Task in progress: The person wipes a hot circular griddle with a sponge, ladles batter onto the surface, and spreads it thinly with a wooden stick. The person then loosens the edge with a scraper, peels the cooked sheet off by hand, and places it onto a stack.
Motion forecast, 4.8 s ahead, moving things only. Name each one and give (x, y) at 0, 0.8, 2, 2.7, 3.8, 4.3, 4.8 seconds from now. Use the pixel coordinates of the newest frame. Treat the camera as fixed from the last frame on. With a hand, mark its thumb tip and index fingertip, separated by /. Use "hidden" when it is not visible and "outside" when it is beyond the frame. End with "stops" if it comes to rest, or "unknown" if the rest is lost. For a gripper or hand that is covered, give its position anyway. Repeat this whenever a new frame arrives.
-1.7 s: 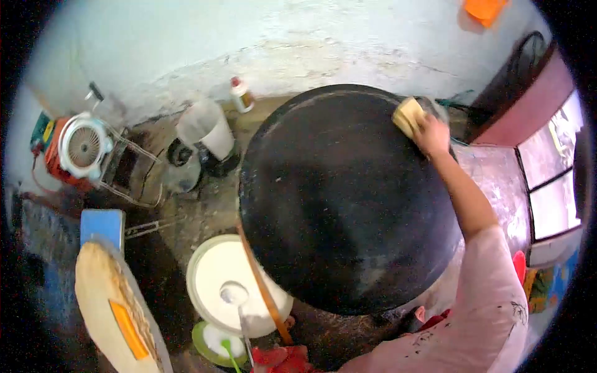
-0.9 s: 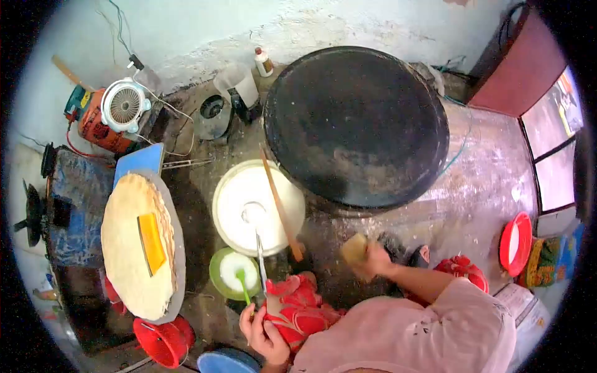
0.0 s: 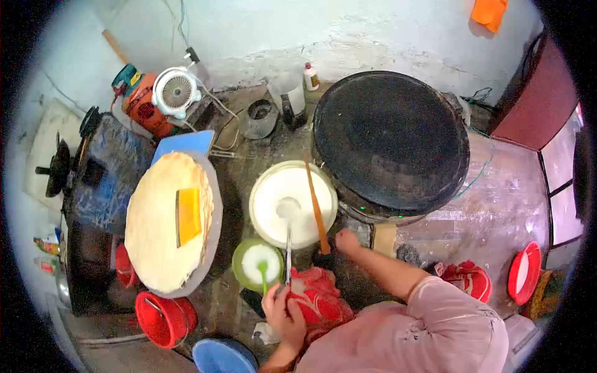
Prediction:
long wooden spreading stick: (317, 209) (371, 141) (349, 202) (274, 258) (298, 238) (353, 216) (366, 204)
metal ladle: (288, 235) (288, 235) (288, 235) (288, 235) (288, 235) (284, 224) (278, 211)
green plastic spoon: (264, 278) (264, 278) (261, 279) (271, 290) (266, 282) stops
left hand: (292, 300)/(287, 290) (294, 305)/(288, 295) (269, 297)/(263, 291) (274, 300)/(272, 299) (279, 276)/(267, 272) (286, 234)/(291, 236) (279, 231)/(278, 236)
right hand: (327, 238)/(333, 239) (396, 197)/(390, 173) (387, 252)/(380, 234) (289, 261)/(287, 255) (334, 249)/(322, 242) (402, 256)/(397, 243) (418, 250)/(415, 236)

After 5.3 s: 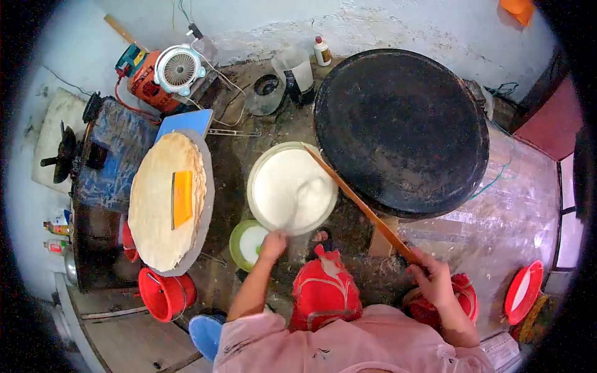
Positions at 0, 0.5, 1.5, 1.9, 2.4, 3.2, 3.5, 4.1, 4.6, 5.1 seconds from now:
long wooden spreading stick: (362, 206) (362, 212) (357, 216) (360, 216) (367, 210) (362, 206) (362, 192) (385, 197) (391, 203) (403, 174)
metal ladle: (292, 210) (274, 218) (281, 196) (278, 226) (292, 222) (296, 220) (266, 230) (262, 207) (264, 234) (259, 145)
left hand: (278, 229)/(279, 230) (261, 237)/(261, 237) (280, 228)/(278, 226) (278, 245)/(277, 248) (276, 241)/(273, 243) (285, 238)/(297, 241) (252, 255)/(268, 255) (253, 237)/(266, 236) (256, 257)/(264, 252) (249, 180)/(267, 172)
right hand: (412, 271)/(413, 252) (412, 273)/(412, 254) (406, 277)/(408, 258) (408, 275)/(409, 256) (410, 271)/(413, 253) (407, 269)/(408, 251) (412, 265)/(409, 250) (429, 271)/(432, 261) (437, 266)/(438, 256) (444, 234)/(447, 222)

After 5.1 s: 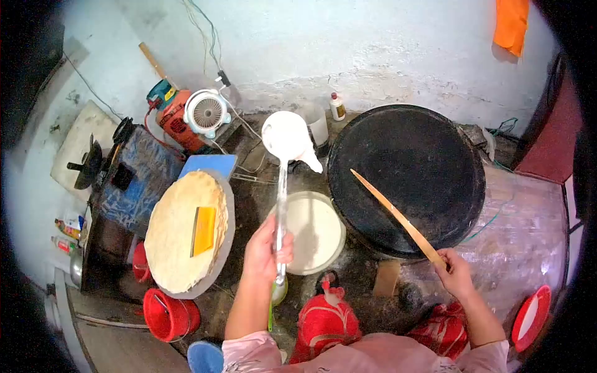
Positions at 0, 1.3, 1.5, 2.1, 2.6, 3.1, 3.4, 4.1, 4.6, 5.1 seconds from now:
long wooden spreading stick: (399, 217) (393, 189) (383, 205) (363, 182) (379, 162) (381, 145) (391, 145) (412, 139) (394, 156) (429, 135)
metal ladle: (282, 191) (342, 177) (339, 156) (323, 162) (290, 244) (296, 243) (296, 243) (296, 251) stops
left hand: (273, 217)/(287, 212) (343, 187)/(345, 185) (335, 168)/(344, 166) (316, 188)/(332, 174) (285, 271)/(295, 261) (288, 272)/(298, 265) (290, 271)/(300, 263) (291, 267)/(299, 260) (288, 266)/(297, 261) (289, 268)/(285, 271)
right hand: (436, 267)/(439, 256) (425, 226)/(421, 211) (422, 234)/(413, 218) (399, 209)/(392, 194) (400, 192)/(396, 179) (401, 181)/(397, 168) (411, 179)/(408, 166) (425, 177)/(424, 164) (418, 187)/(420, 170) (432, 171)/(437, 156)

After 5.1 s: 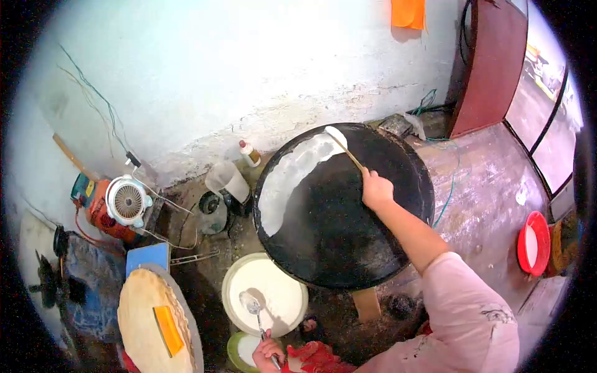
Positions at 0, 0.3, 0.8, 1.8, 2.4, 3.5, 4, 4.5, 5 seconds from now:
long wooden spreading stick: (349, 155) (359, 160) (382, 159) (384, 161) (386, 172) (341, 207) (331, 235) (349, 231) (327, 267)
metal ladle: (258, 323) (258, 323) (256, 326) (260, 330) (256, 339) (249, 331) (246, 333) (254, 352) (251, 358)
left hand: (263, 341)/(260, 346) (261, 341)/(260, 343) (259, 341)/(258, 346) (264, 350)/(265, 355) (258, 354)/(265, 360) (258, 358)/(268, 349) (258, 360)/(266, 352) (256, 366)/(265, 358) (253, 372)/(262, 365)
right hand: (366, 190)/(366, 173) (378, 201)/(377, 181) (398, 199)/(399, 180) (398, 177)/(394, 174) (402, 200)/(398, 195) (371, 223)/(366, 217) (373, 241)/(367, 235) (379, 257)/(375, 249) (363, 313)/(367, 297)

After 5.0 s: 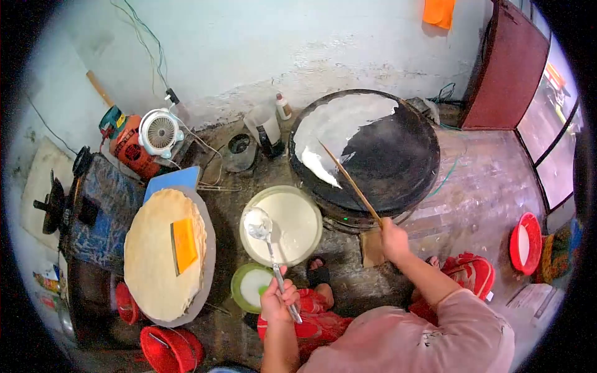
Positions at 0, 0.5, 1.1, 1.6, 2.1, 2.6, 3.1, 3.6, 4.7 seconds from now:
long wooden spreading stick: (352, 184) (327, 192) (326, 197) (369, 196) (369, 200) (398, 203) (428, 175) (430, 147) (444, 134)
metal ladle: (273, 259) (266, 262) (271, 262) (278, 265) (284, 260) (292, 257) (303, 246) (309, 235) (316, 218)
left hand: (272, 277)/(282, 268) (265, 282)/(276, 271) (270, 281)/(282, 272) (275, 281)/(286, 273) (281, 276)/(294, 268) (290, 274)/(303, 266) (300, 263)/(313, 254) (305, 252)/(318, 242) (315, 236)/(324, 229)
right hand: (377, 232)/(381, 218) (331, 236)/(336, 208) (334, 238)/(339, 214) (368, 246)/(374, 220) (388, 246)/(389, 221) (417, 235)/(415, 219) (446, 207)/(441, 193) (452, 177)/(447, 165) (458, 145)/(450, 136)

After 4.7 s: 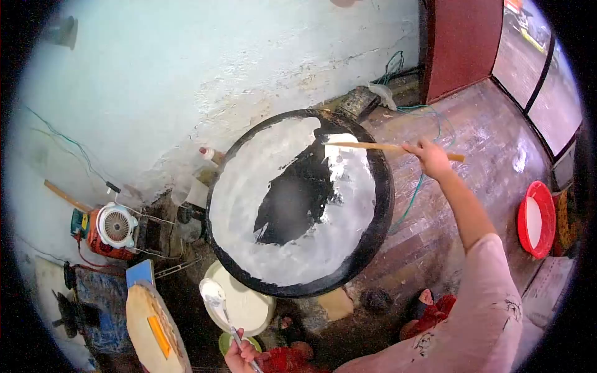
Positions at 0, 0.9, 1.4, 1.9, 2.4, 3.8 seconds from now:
long wooden spreading stick: (390, 148) (360, 177) (321, 189) (299, 216) (313, 211) (300, 247)
metal ladle: (229, 323) (227, 336) (223, 342) stops
left hand: (231, 341)/(240, 331) (231, 352)/(237, 342) (227, 357)/(234, 349) stops
right hand: (415, 157)/(401, 148) (374, 195)/(370, 190) (343, 211)/(339, 205) (336, 237)/(335, 229) (335, 235)/(334, 228) (351, 276)/(342, 261)

